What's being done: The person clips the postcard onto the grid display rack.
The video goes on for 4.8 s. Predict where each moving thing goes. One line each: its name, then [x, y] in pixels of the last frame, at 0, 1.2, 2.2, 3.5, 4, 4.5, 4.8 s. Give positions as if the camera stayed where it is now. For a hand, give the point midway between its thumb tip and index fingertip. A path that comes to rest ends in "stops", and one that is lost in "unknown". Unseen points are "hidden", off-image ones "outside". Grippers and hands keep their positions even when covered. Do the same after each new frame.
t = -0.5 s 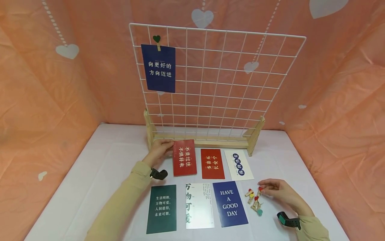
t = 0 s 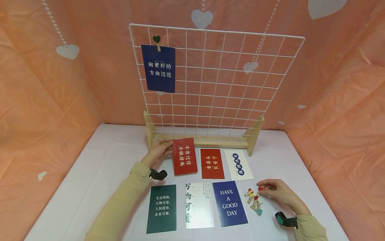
wooden clip with red heart: [259, 191] [258, 190] [258, 184] [248, 175] [243, 171] [240, 167] [238, 168]
right hand: [256, 189] [258, 189] [258, 184] [248, 174] [244, 171] [241, 169] [238, 168]

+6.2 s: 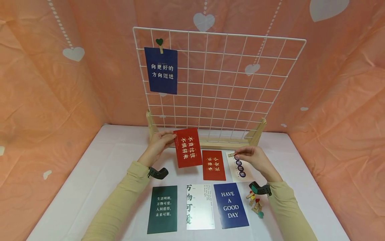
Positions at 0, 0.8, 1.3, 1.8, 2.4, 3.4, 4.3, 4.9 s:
red postcard with eight large Chinese characters: [188, 148] [189, 141] [191, 136] [192, 132] [192, 126] [194, 118] [195, 109] [194, 104]
wooden clip with red heart: [233, 154] [232, 145] [230, 139] [229, 134] [225, 125] [224, 116] [222, 108] [220, 101]
left hand: [172, 134] [173, 127] [175, 121] [176, 117] [177, 110] [178, 102] [178, 94] [178, 87]
right hand: [233, 155] [233, 144] [231, 138] [230, 133] [227, 124] [226, 114] [223, 106] [221, 99]

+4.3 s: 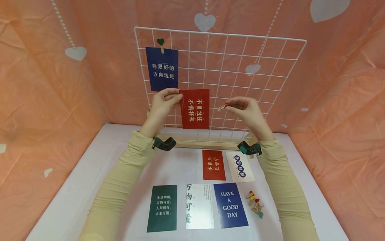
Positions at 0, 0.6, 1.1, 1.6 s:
red postcard with eight large Chinese characters: [195, 109] [195, 103] [195, 97] [195, 92]
wooden clip with red heart: [222, 108] [220, 101] [217, 93] [215, 84]
left hand: [179, 93] [179, 87] [179, 81] [179, 76]
right hand: [224, 106] [221, 99] [218, 90] [215, 81]

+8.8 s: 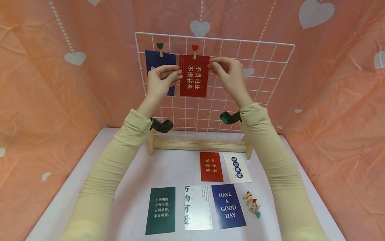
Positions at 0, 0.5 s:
left hand: [176, 69] [185, 82]
right hand: [208, 61] [215, 71]

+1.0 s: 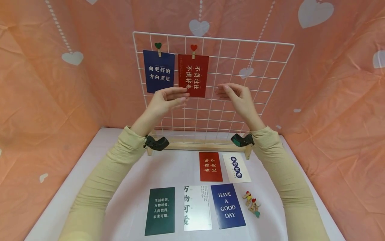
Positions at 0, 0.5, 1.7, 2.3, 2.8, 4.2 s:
left hand: [184, 94] [185, 109] [188, 133] [189, 143] [190, 151] [193, 152]
right hand: [218, 86] [224, 98] [238, 127] [242, 143] [248, 154] [254, 178]

